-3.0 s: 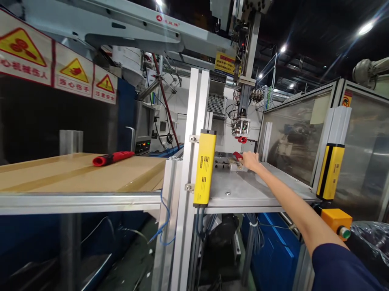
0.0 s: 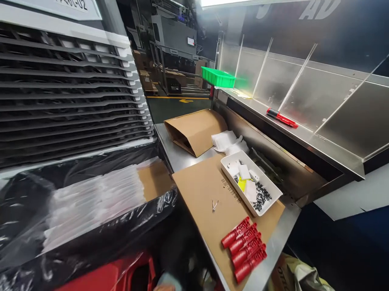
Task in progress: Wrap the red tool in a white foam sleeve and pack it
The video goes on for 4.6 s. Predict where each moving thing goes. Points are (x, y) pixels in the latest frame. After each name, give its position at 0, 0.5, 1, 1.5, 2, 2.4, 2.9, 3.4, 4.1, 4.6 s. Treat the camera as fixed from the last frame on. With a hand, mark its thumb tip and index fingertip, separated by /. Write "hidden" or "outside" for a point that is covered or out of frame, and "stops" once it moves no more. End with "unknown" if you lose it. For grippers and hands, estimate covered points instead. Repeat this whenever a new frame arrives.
red tool with black collar: hidden hidden (115, 252) (63, 267) (84, 258) (105, 248) (122, 232) (131, 239) (133, 231) (141, 212)

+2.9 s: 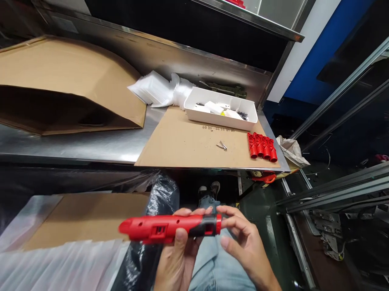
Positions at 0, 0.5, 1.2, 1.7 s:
red tool with black collar: (171, 227) (187, 224) (181, 216) (163, 198)
left hand: (182, 225)/(188, 214) (191, 224)/(194, 213) (192, 213)/(194, 199) (181, 209)/(175, 191)
right hand: (220, 243)/(216, 233) (210, 237)/(207, 223) (222, 241)/(221, 217) (240, 170)/(240, 168)

